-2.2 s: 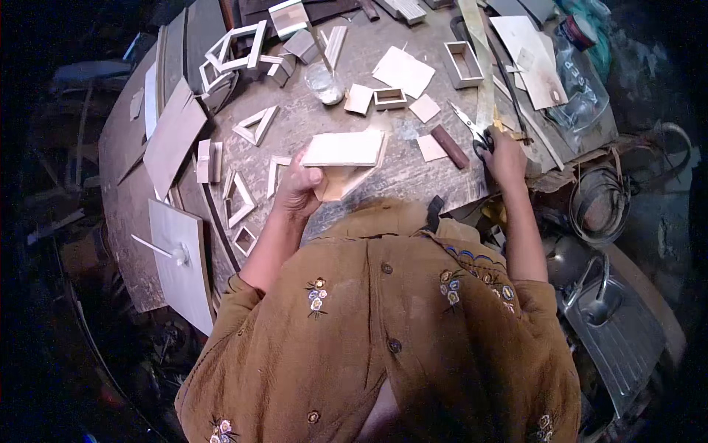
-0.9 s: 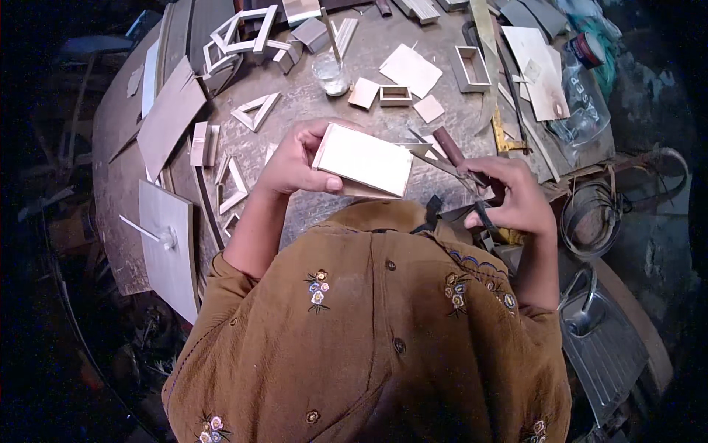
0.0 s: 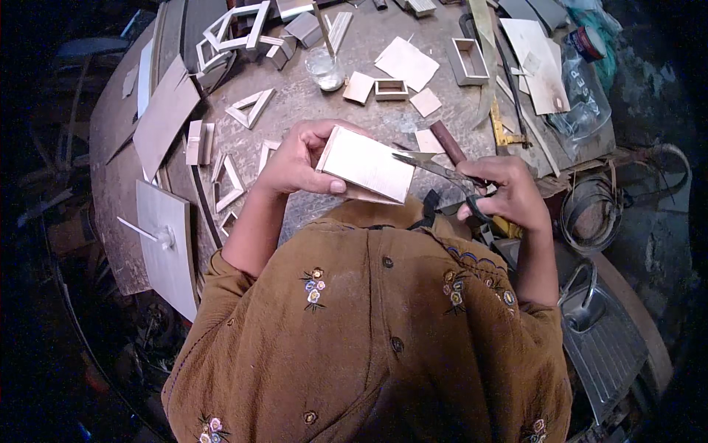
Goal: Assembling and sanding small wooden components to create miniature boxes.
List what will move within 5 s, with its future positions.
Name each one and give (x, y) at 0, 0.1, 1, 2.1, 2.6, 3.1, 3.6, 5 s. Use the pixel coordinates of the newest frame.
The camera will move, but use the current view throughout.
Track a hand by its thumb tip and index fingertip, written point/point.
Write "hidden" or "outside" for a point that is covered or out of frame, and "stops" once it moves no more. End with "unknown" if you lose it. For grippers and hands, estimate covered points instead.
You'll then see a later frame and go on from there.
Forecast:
kite-shaped small wooden box: (366, 165) (367, 166) (371, 168) (368, 165) (369, 177) (345, 138) (329, 147) (368, 149)
black-handled scissors: (456, 178) (456, 178) (458, 178) (468, 158) (461, 175) (467, 140) (436, 147) hidden
left hand: (336, 193)/(364, 141) (337, 193)/(364, 140) (341, 196)/(368, 143) (339, 193)/(364, 140) (338, 205)/(369, 148) (305, 136)/(357, 111) (264, 136)/(348, 119) (340, 175)/(361, 119)
right hand: (468, 210)/(460, 168) (471, 209)/(461, 169) (477, 202)/(467, 169) (457, 197)/(470, 160) (461, 217)/(468, 171) (437, 160)/(447, 149) (442, 173)/(455, 138) (420, 171)/(406, 120)

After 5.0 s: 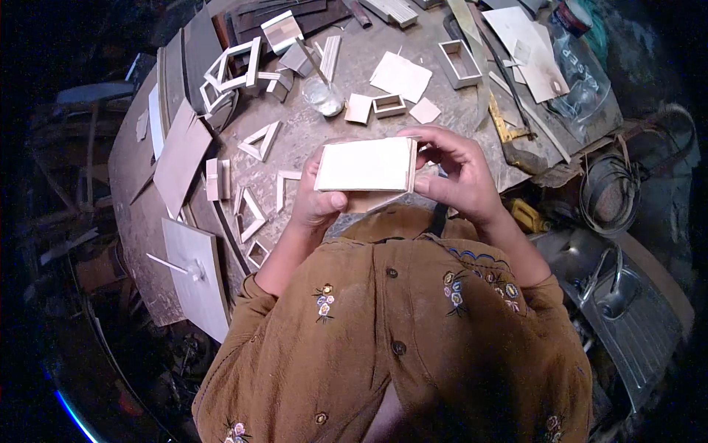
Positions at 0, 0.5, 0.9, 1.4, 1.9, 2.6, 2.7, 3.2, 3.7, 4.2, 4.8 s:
kite-shaped small wooden box: (366, 171) (383, 185) (395, 157) (385, 169) (386, 174) (383, 175) (384, 176) (383, 175) (384, 175) (385, 176) (384, 182)
left hand: (342, 198)/(358, 141) (369, 226)/(362, 147) (385, 197)/(394, 164) (368, 186)/(384, 169) (374, 188)/(379, 162) (387, 188)/(390, 162) (387, 188)/(394, 164) (385, 188)/(394, 168) (389, 188)/(387, 159) (387, 199)/(391, 155) (376, 203)/(382, 169)
right hand: (415, 185)/(397, 137) (418, 230)/(410, 134) (427, 179)/(416, 105) (402, 171)/(396, 147) (413, 153)/(411, 135) (407, 161)/(407, 139) (407, 162)/(406, 139) (407, 161)/(405, 138) (409, 160)/(405, 135) (445, 154)/(440, 139) (401, 197)/(399, 187)

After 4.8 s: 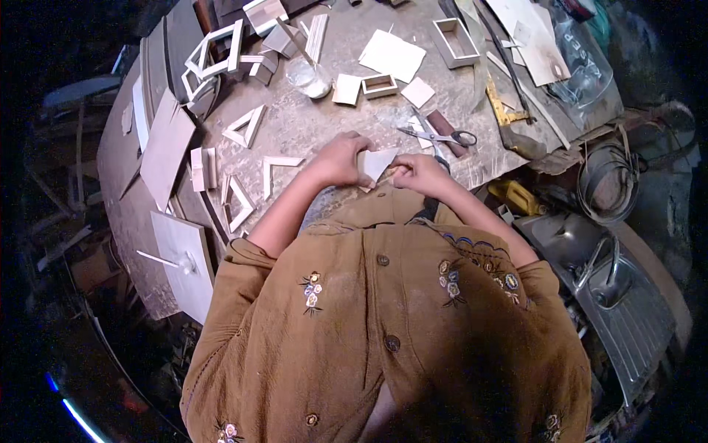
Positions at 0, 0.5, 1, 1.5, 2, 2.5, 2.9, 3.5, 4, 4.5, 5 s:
kite-shaped small wooden box: (375, 165) (367, 162) (364, 159) (373, 145) (360, 149) (360, 147) (360, 148) (343, 172) (339, 218) (352, 220) (350, 171)
black-handled scissors: (437, 138) (437, 138) (439, 137) (440, 136) (442, 136) (443, 134) (444, 130) (468, 123) (431, 159) (446, 163) (469, 74)
left hand: (367, 187)/(373, 152) (371, 177)/(369, 147) (365, 207)/(364, 118) (358, 170)/(349, 107) (342, 130)/(359, 122) (337, 119)/(359, 116) (344, 125)/(355, 113) (312, 134)/(379, 143) (329, 167)/(389, 196) (349, 189)/(388, 210) (364, 139)/(386, 140)
right hand: (393, 181)/(391, 170) (386, 190)/(380, 140) (405, 173)/(391, 113) (391, 183)/(395, 101) (453, 150)/(457, 128) (446, 159)/(459, 126) (452, 150)/(460, 129) (474, 147)/(469, 120) (469, 201)/(435, 109) (497, 156)/(439, 119) (491, 111)/(478, 67)

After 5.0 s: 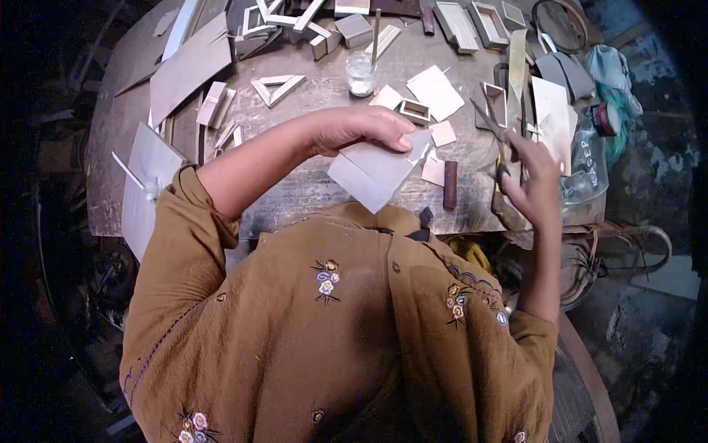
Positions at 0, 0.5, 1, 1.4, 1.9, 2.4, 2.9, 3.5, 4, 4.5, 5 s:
kite-shaped small wooden box: (377, 169) (380, 152) (384, 178) (364, 218) (346, 225) (343, 216) (340, 214) (341, 214) (345, 213) (349, 211) (338, 191)
black-handled scissors: (499, 137) (433, 174) (425, 185) (416, 197) stops
left hand: (408, 149)/(416, 158) (384, 124)/(388, 126) (376, 147)/(396, 133) (358, 181)/(393, 175) (340, 193)/(372, 184) (334, 185)/(374, 169) (332, 185)/(374, 165) (331, 186)/(374, 164) (332, 181)/(378, 164) (333, 178)/(377, 160) (321, 204)/(368, 143)
right hand: (503, 174)/(509, 135) (446, 188)/(453, 167) (403, 152)/(407, 133) (395, 176)/(391, 162) (364, 192)/(372, 171) (350, 182)/(364, 160) (349, 177)/(361, 157) (352, 177)/(362, 154) (355, 173)/(365, 153) (359, 174)/(366, 145) (341, 210)/(377, 132)

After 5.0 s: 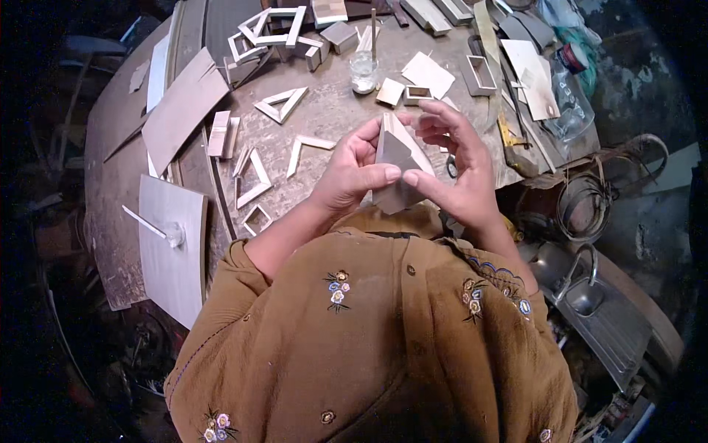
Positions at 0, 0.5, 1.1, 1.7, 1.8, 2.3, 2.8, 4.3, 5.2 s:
kite-shaped small wooden box: (400, 162) (401, 169) (423, 161) (421, 148) (426, 145) (424, 144) (424, 161) (436, 119) (391, 144)
left hand: (395, 172)/(408, 118) (394, 200)/(416, 136) (408, 188)/(448, 140) (407, 148)/(417, 138) (412, 165)/(419, 137) (416, 181)/(405, 117) (415, 189)/(420, 135) (440, 169)/(428, 124) (377, 140)/(383, 145)
right hand: (407, 178)/(422, 102) (411, 186)/(422, 102) (426, 163)/(450, 108) (441, 150)/(433, 139) (447, 149)/(445, 131) (455, 169)/(472, 96) (446, 180)/(465, 107) (458, 144)/(452, 110) (425, 149)/(427, 128)

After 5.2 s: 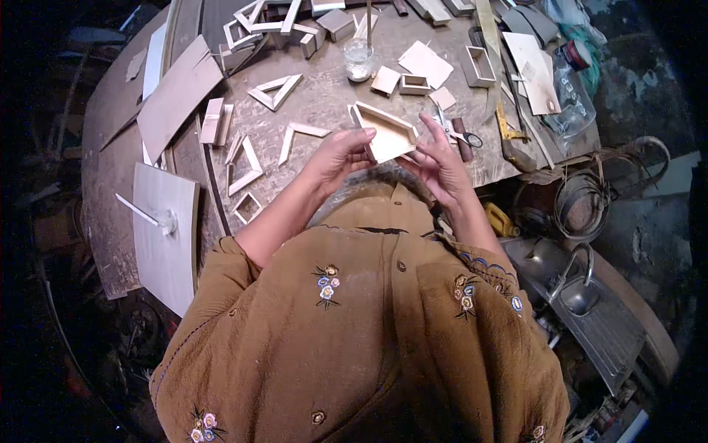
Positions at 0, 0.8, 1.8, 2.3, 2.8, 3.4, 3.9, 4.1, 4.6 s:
kite-shaped small wooden box: (384, 133) (350, 143) (365, 160) (379, 156) (398, 151) (413, 131) (412, 121) (415, 114) (422, 105)
left hand: (369, 128)/(376, 134) (332, 134)/(351, 121) (351, 168)/(360, 147) (367, 163)/(371, 144) (389, 148)/(391, 149) (403, 123)/(405, 135) (400, 109)/(401, 122) (406, 111)/(408, 117) (415, 104)/(414, 104)
right hand: (419, 139)/(422, 118) (373, 201)/(360, 182) (381, 173)/(416, 124) (400, 151)/(415, 115) (411, 141)/(414, 119) (422, 130)/(424, 116) (420, 115)/(420, 101) (425, 106)/(421, 96) (431, 101)/(424, 82)

